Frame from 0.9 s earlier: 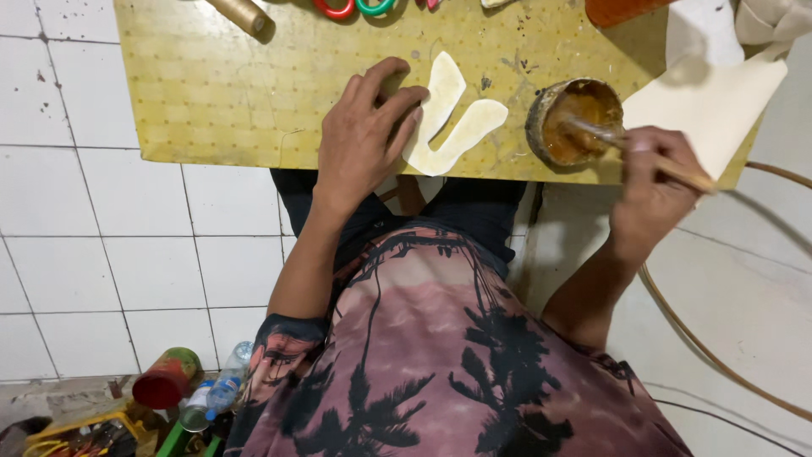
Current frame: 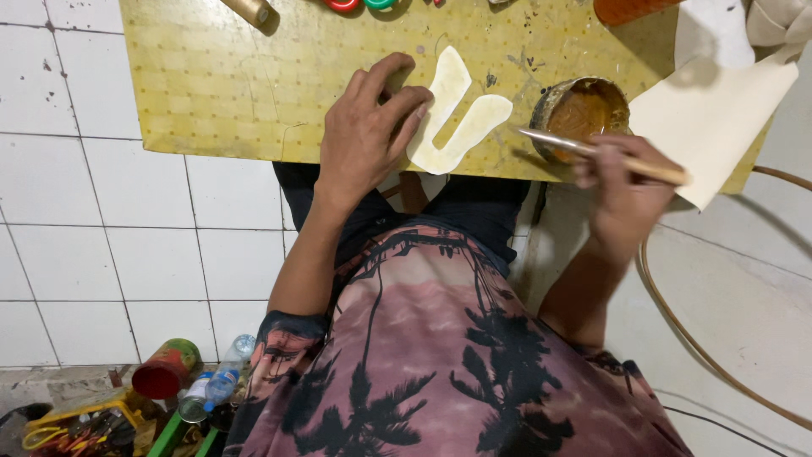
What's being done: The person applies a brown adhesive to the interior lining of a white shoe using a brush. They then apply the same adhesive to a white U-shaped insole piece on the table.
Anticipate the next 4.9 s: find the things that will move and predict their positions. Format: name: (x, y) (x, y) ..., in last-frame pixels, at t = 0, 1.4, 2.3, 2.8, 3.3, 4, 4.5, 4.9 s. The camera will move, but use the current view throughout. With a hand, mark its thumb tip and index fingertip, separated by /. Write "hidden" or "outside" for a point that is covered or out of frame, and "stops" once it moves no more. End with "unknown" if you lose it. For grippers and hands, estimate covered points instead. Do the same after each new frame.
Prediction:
wooden-handled glue brush: (604, 155) (528, 123) (495, 156) (576, 162) (632, 160) (605, 183) (470, 144) (482, 133)
white U-shaped insole piece: (454, 118) (454, 118) (454, 118) (449, 118) (444, 107) (437, 105) stops
left hand: (424, 110)/(426, 107) (417, 111)/(425, 103) (418, 111)/(425, 103) (408, 117)/(421, 103) (396, 111)/(417, 94) (381, 146)/(384, 140) (386, 131)/(373, 131) (384, 131)/(374, 135)
right hand: (608, 152)/(599, 152) (515, 122)/(511, 117) (483, 150)/(483, 146) (560, 154)/(556, 157) (625, 145)/(621, 144) (617, 176)/(598, 179) (456, 139)/(454, 139) (469, 135)/(468, 132)

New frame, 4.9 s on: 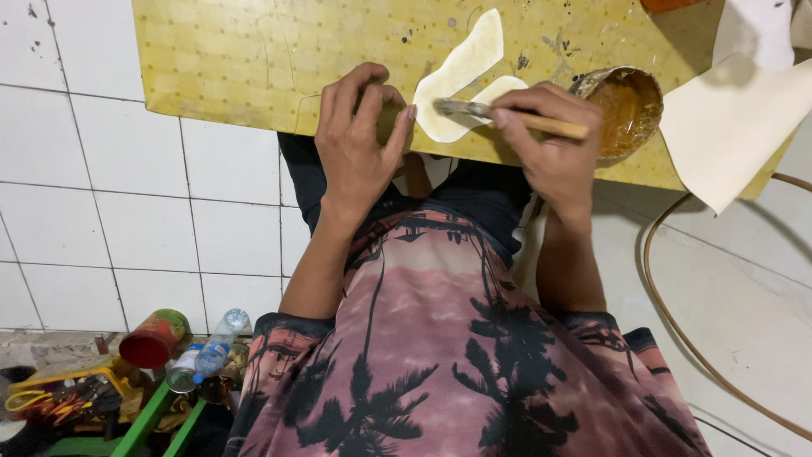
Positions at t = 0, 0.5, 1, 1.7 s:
wooden-handled glue brush: (511, 117) (498, 128) (501, 135) (506, 130)
right hand: (498, 118)/(496, 115) (482, 134)/(479, 128) (482, 140)/(479, 134) (496, 134)/(494, 128)

